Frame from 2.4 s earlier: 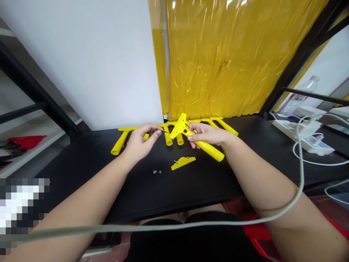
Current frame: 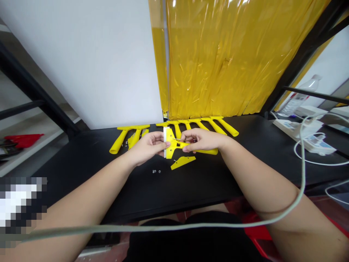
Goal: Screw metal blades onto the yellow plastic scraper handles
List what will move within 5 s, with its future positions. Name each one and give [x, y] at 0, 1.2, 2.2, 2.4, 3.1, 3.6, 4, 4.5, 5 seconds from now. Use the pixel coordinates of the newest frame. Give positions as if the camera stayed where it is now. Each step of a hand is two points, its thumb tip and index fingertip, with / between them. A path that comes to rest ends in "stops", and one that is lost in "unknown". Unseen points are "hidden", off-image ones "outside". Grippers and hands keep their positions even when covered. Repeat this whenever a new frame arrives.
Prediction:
yellow plastic scraper handle: [191, 148] [183, 142] [178, 122] [177, 122] [171, 115] [181, 130] [181, 129] [181, 126] [183, 127]
metal scraper blade: [165, 141] [155, 134] [151, 130] [151, 130] [140, 119] [156, 136] [156, 136] [156, 129] [158, 133]
yellow plastic clamp plate: [183, 162] [183, 162] [187, 157] [188, 153] [207, 113] [210, 112] [198, 120] [200, 114] [200, 113]
small screwdriver: [185, 141] [212, 151] hidden hidden [203, 149] stops
left hand: [174, 147]/[171, 142] [162, 139]/[157, 137] [158, 129]/[156, 126] [158, 129]/[156, 125] [153, 126]/[147, 123] [156, 137]/[161, 135] [156, 137]/[162, 135] [159, 135]/[160, 130] [156, 129]/[160, 131]
right hand: [183, 153]/[184, 147] [205, 151]/[203, 151] [188, 157]/[191, 153] [190, 153]/[192, 150] [206, 117]/[208, 112] [209, 114]/[211, 109] [196, 123]/[199, 119] [194, 120]/[200, 115] [193, 120]/[200, 115]

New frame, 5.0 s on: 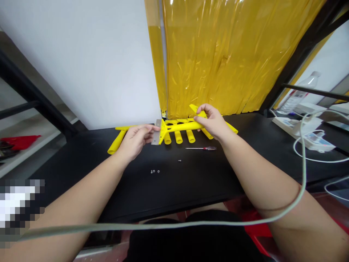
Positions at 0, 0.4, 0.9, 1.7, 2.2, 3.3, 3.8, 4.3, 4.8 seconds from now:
yellow plastic scraper handle: [181, 127] [181, 130] [176, 128] [183, 133] [181, 131] [182, 133] stops
metal scraper blade: [156, 132] [157, 135] [158, 135] [164, 137] stops
yellow plastic clamp plate: [198, 111] [194, 114] [186, 116] [169, 136] stops
left hand: [154, 128]/[158, 131] [162, 134]/[154, 125] [165, 134]/[160, 128] [172, 141]/[164, 132] [172, 138]/[165, 131] [168, 140]/[164, 133] [167, 140]/[164, 135] [168, 140]/[163, 132] [170, 139]/[165, 134]
right hand: [192, 119]/[199, 114] [193, 118]/[192, 118] [187, 119]/[192, 110] [171, 137]/[174, 131] [172, 137]/[168, 131] [166, 153]/[170, 132] [167, 155]/[170, 133] [168, 146]/[173, 135] [168, 146]/[174, 136]

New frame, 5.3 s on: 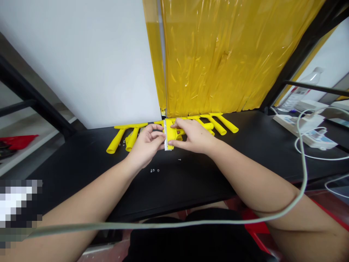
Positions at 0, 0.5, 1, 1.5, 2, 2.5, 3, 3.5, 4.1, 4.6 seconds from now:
yellow plastic scraper handle: [182, 132] [183, 132] [185, 134] [189, 146] [179, 142] [174, 139] [161, 127] [146, 126] [153, 135] [155, 138]
metal scraper blade: [166, 135] [166, 135] [164, 137] [170, 128] [166, 116] [175, 109] [177, 111] [160, 114] [170, 124] [173, 128]
yellow plastic clamp plate: [171, 134] [171, 134] [169, 136] [172, 135] [166, 123] [174, 115] [173, 114] [157, 117] [166, 126] [168, 130]
left hand: [169, 136]/[163, 130] [174, 137]/[167, 131] [176, 141]/[169, 137] [174, 136]/[169, 135] [178, 137]/[175, 130] [181, 148]/[167, 129] [164, 137]/[172, 120] [149, 131]/[153, 117] [157, 138]/[163, 126] [157, 140]/[165, 131]
right hand: [168, 144]/[174, 133] [170, 143]/[175, 132] [174, 138]/[171, 125] [172, 129]/[177, 132] [173, 117]/[177, 123] [179, 113]/[187, 117] [172, 123]/[182, 117] [164, 166]/[156, 163] [168, 163]/[164, 169] [189, 154]/[181, 156]

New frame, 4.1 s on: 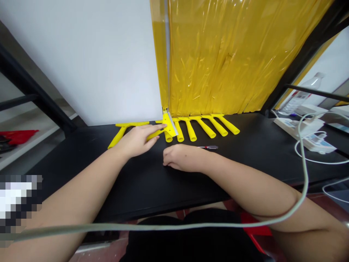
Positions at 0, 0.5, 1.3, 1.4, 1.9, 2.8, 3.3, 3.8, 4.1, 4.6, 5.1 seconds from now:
yellow plastic scraper handle: [155, 134] [157, 136] [163, 146] [163, 146] [164, 146] [158, 137] [158, 138] [161, 139] [162, 138] [164, 136] [165, 134]
metal scraper blade: [172, 123] [175, 128] [184, 145] [184, 145] [186, 144] [175, 130] [176, 131] [180, 127] [179, 125] [179, 124] [180, 127]
yellow plastic clamp plate: [168, 125] [171, 129] [179, 144] [180, 145] [181, 144] [171, 131] [171, 132] [175, 131] stops
left hand: [159, 137]/[165, 125] [159, 139]/[167, 131] [163, 148]/[177, 143] [163, 148]/[177, 144] [164, 148]/[179, 144] [157, 140]/[167, 133] [158, 141]/[168, 133] [161, 141]/[172, 134] [162, 140]/[172, 132] [163, 140]/[173, 131] [162, 141]/[177, 136]
right hand: [170, 162]/[165, 168] [190, 154]/[182, 155] [182, 135]/[183, 134] [182, 135]/[182, 134] [180, 135]/[182, 128] [188, 151]/[184, 153] [182, 137]/[182, 138] [177, 138]/[178, 134] [176, 136]/[181, 127] [176, 136]/[176, 129] [178, 135]/[176, 131]

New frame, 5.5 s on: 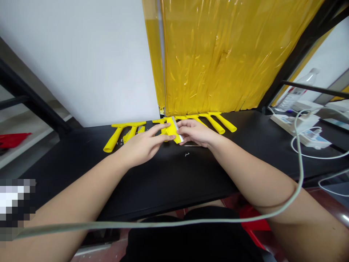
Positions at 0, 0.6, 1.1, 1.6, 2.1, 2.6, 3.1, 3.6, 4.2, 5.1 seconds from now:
yellow plastic scraper handle: [162, 134] [162, 135] [162, 136] [154, 141] [151, 143] [153, 146] [149, 143] stops
metal scraper blade: [177, 129] [179, 133] [180, 133] [172, 121] [169, 115] [170, 116] [166, 113] [170, 117] [165, 117] [162, 116]
yellow plastic clamp plate: [173, 130] [174, 134] [175, 134] [169, 124] [167, 120] [168, 121] [165, 118] [168, 121] [164, 121] [160, 120]
small screwdriver: [195, 146] [195, 146] [195, 146] [195, 146] [195, 146] [195, 146] [195, 146] [195, 146] [198, 147] [184, 130]
small silver screw: [188, 154] [188, 154] [188, 154] [189, 153] [183, 142] [177, 129] [174, 127] hidden hidden hidden
left hand: [160, 142]/[173, 139] [158, 144]/[174, 141] [161, 144]/[174, 142] [165, 141]/[167, 128] [162, 136]/[160, 120] [165, 139]/[162, 123] [160, 138]/[159, 122] [162, 140]/[160, 124] [163, 137]/[158, 122] [162, 135]/[156, 121]
right hand: [177, 133]/[174, 131] [177, 137]/[175, 134] [178, 138]/[178, 134] [192, 157]/[190, 153] [190, 144]/[187, 145] [176, 131]/[178, 129] [178, 128]/[178, 128] [174, 131]/[182, 123] [204, 151]/[204, 148] [184, 132]/[185, 133]

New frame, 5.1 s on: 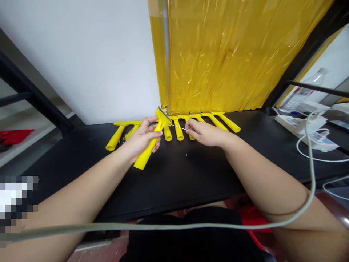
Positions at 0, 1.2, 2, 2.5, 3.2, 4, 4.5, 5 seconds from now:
yellow plastic scraper handle: [152, 143] [154, 141] [152, 140] [152, 140] [151, 139] [147, 136] [147, 140] [160, 148]
metal scraper blade: [165, 115] [166, 113] [164, 112] [164, 112] [164, 112] [158, 108] [163, 115] [176, 120]
yellow plastic clamp plate: [163, 119] [164, 118] [162, 116] [162, 117] [162, 116] [156, 113] [161, 119] [174, 125]
small screwdriver: [187, 130] [186, 125] [186, 124] [187, 122] [185, 125] [191, 137] [187, 143] [189, 124]
small silver screw: [186, 155] [186, 155] [186, 155] [186, 155] [186, 155] [186, 155] [185, 153] [178, 131]
left hand: [165, 134]/[158, 120] [166, 136]/[160, 123] [164, 134]/[158, 121] [164, 134]/[157, 121] [164, 134]/[157, 123] [158, 129]/[153, 114] [161, 132]/[158, 119] [173, 143]/[170, 127]
right hand: [187, 132]/[188, 132] [186, 126]/[189, 130] [185, 126]/[188, 125] [186, 124]/[190, 124] [183, 121]/[191, 132] [192, 149]/[191, 147] [190, 153]/[186, 154] [179, 134]/[179, 132]

